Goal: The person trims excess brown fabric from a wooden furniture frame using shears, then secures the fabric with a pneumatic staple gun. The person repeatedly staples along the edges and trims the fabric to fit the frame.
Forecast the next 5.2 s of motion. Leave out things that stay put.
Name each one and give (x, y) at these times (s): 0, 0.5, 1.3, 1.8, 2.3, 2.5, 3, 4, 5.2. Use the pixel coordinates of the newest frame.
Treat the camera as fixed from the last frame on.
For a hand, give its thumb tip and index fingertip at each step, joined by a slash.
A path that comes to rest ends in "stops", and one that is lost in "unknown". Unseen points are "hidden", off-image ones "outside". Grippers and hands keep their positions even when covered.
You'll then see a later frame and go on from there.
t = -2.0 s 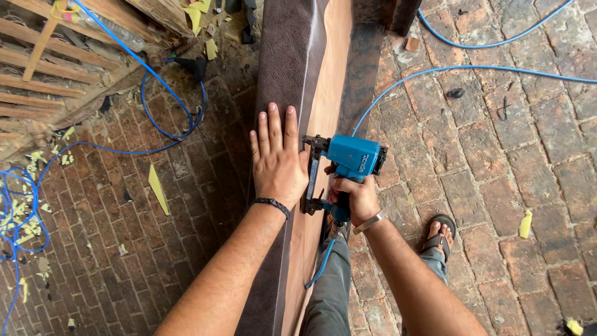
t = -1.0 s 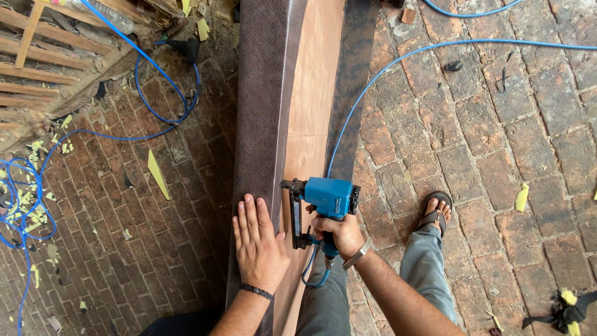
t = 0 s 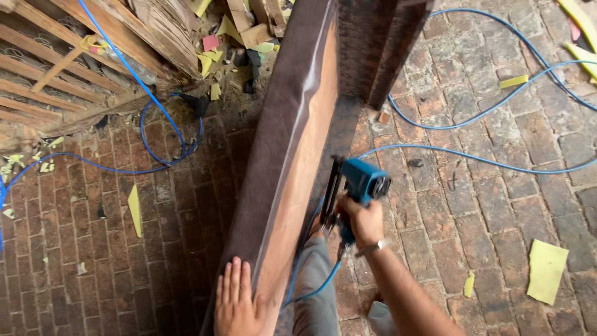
blue pneumatic staple gun: (356, 189) (358, 91) (368, 71) (373, 47) (363, 56) (357, 60) (359, 72) (362, 73) (380, 76)
wooden furniture frame with brown fabric: (289, 159) (310, 109) (316, 80) (312, 75) (316, 86) (312, 82) (315, 81) (314, 86) (329, 75)
left hand: (260, 294)/(242, 263) (267, 189)/(284, 191) (328, 63)/(307, 28) (318, 65)/(307, 18) (316, 64)/(303, 13) (317, 65)/(304, 9) (321, 60)/outside (293, 65)/(292, 49) (329, 91)/(323, 56)
right hand: (339, 195)/(340, 197) (330, 102)/(338, 101) (339, 88)/(345, 80) (355, 58)/(358, 58) (347, 64)/(346, 63) (346, 71)/(345, 68) (346, 84)/(344, 82) (337, 90)/(337, 81) (365, 82)/(364, 85)

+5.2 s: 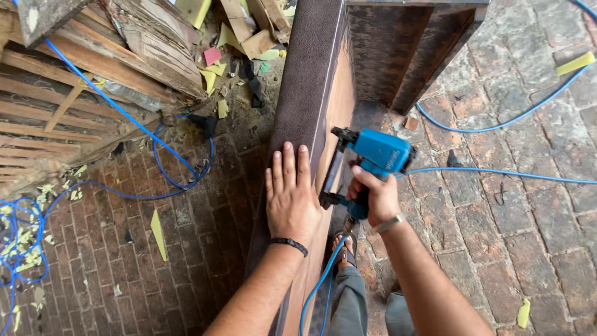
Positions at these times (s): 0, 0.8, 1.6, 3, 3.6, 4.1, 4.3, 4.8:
blue pneumatic staple gun: (370, 162) (353, 179) (473, 235) hidden outside outside outside outside
wooden furniture frame with brown fabric: (306, 163) (318, 180) (322, 180) (297, 79) stops
left hand: (305, 183)/(297, 146) (309, 182)/(296, 144) (310, 194)/(299, 156) unknown
right hand: (351, 169)/(351, 169) (340, 190)/(337, 185) (465, 236)/(447, 228) outside outside outside outside outside

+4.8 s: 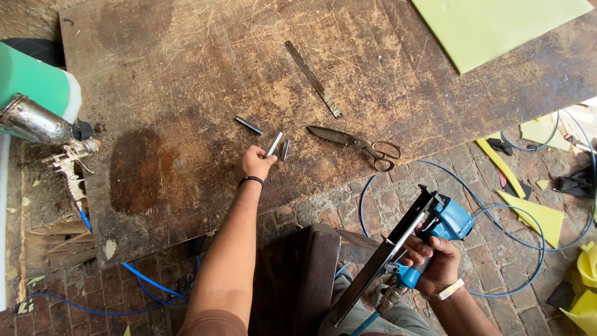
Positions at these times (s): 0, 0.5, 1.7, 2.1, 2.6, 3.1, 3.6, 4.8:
blue pneumatic staple gun: (424, 233) (418, 231) (416, 231) (423, 239) (425, 323) (400, 309) (358, 304) (355, 288)
wooden furniture frame with brown fabric: (319, 275) (319, 275) (319, 275) (319, 275) (319, 275) (320, 296) (320, 284) (313, 281)
strip of metal staples: (274, 145) (304, 155) hidden hidden hidden hidden hidden hidden
left hand: (272, 158)/(266, 157) (286, 154)/(285, 152) (391, 239)/(385, 213) (356, 251)/(367, 255) (388, 329)/outside outside (293, 323)/(304, 315) (331, 318)/(325, 299)
right hand: (434, 240)/(420, 229) (426, 237)/(410, 225) (429, 239)/(412, 228) (423, 248)/(407, 237) outside (393, 329)/(398, 321) (340, 315)/(345, 304) (352, 297)/(349, 291)

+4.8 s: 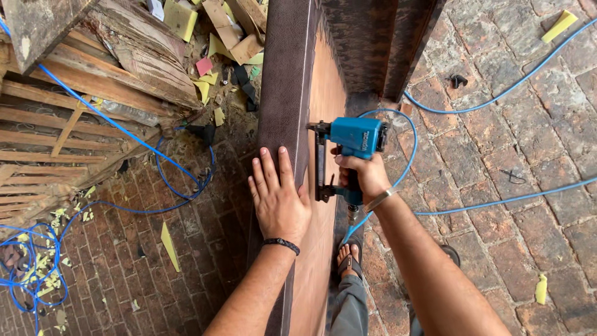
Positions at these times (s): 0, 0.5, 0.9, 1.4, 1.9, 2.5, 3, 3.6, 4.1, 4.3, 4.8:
blue pneumatic staple gun: (347, 149) (346, 152) (347, 143) (346, 171) (343, 199) (336, 232) (339, 211) (390, 224) (521, 245) (549, 250) (475, 73)
wooden furniture frame with brown fabric: (298, 159) (302, 157) (302, 155) (302, 159) (301, 163) (299, 174) (299, 176) (301, 167) (277, 166) (276, 159) (266, 141)
left hand: (301, 187)/(278, 148) (301, 180)/(280, 140) (304, 174)/(283, 134) (305, 171)/(283, 128) (303, 214)/(284, 168) (297, 254)/(275, 216) (294, 255)/(274, 217) (285, 267)/(271, 226) (268, 309)/(256, 253) (280, 306)/(270, 263) (286, 180)/(274, 161)
right hand: (339, 161)/(338, 157) (338, 165)/(335, 161) (338, 157)/(335, 153) (339, 182)/(336, 177) (338, 212)/(336, 209) (331, 245)/(329, 240) (330, 222)/(327, 218) (383, 239)/(385, 232) (511, 281)/(544, 288) (539, 292)/(584, 291) (468, 126)/(510, 98)

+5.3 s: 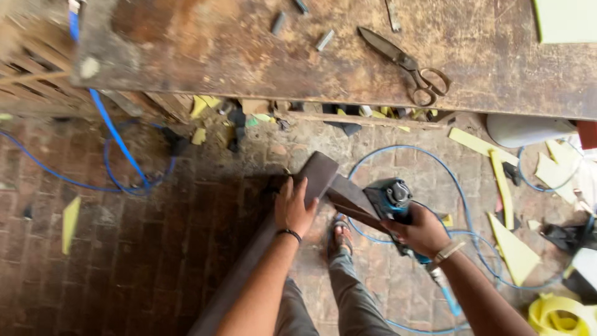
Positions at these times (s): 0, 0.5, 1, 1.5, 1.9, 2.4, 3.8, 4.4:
blue pneumatic staple gun: (394, 207) (371, 182) (394, 177) (471, 49) (476, 52) (476, 52) hidden hidden
large metal shears: (409, 64) (409, 64) (409, 64) (409, 64) (419, 56) (415, 162) (395, 193) (398, 203)
wooden furniture frame with brown fabric: (275, 233) (277, 237) (274, 237) (287, 227) (293, 224) (288, 233) (283, 233) (282, 237)
left hand: (317, 200)/(304, 177) (326, 175)/(308, 158) (328, 173)/(311, 156) (328, 177)/(313, 159) (330, 178)/(315, 160) (327, 174)/(318, 164) (330, 175)/(329, 178) (325, 181)/(322, 181)
right hand: (385, 227)/(397, 226) (367, 200)/(383, 204) (397, 191)/(405, 192) (466, 75)/(476, 47) (437, 95)/(437, 70) (427, 196)/(427, 206) (420, 208)/(431, 214) (419, 222)/(430, 226)

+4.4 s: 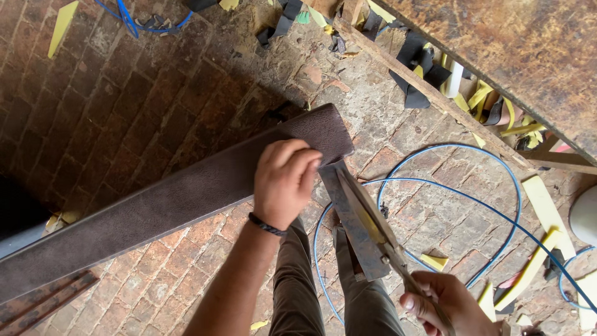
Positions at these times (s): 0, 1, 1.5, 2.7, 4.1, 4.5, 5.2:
large metal shears: (392, 252) (376, 261) (358, 254) (361, 270) (270, 255) (248, 242) (243, 222)
wooden furniture frame with brown fabric: (205, 191) (333, 178) (217, 187) (223, 197) (229, 198) (224, 191) (240, 191)
left hand: (317, 157)/(313, 153) (325, 161)/(323, 158) (329, 173)/(325, 174) (334, 173)/(332, 170) (329, 156)/(331, 145) (321, 160)/(317, 157) (320, 161)/(319, 157)
right hand: (399, 292)/(406, 300) (368, 300)/(397, 305) (350, 286)/(374, 290) (344, 299)/(369, 300) (251, 300)/(248, 308) (227, 286)/(212, 283) (215, 253)/(204, 260)

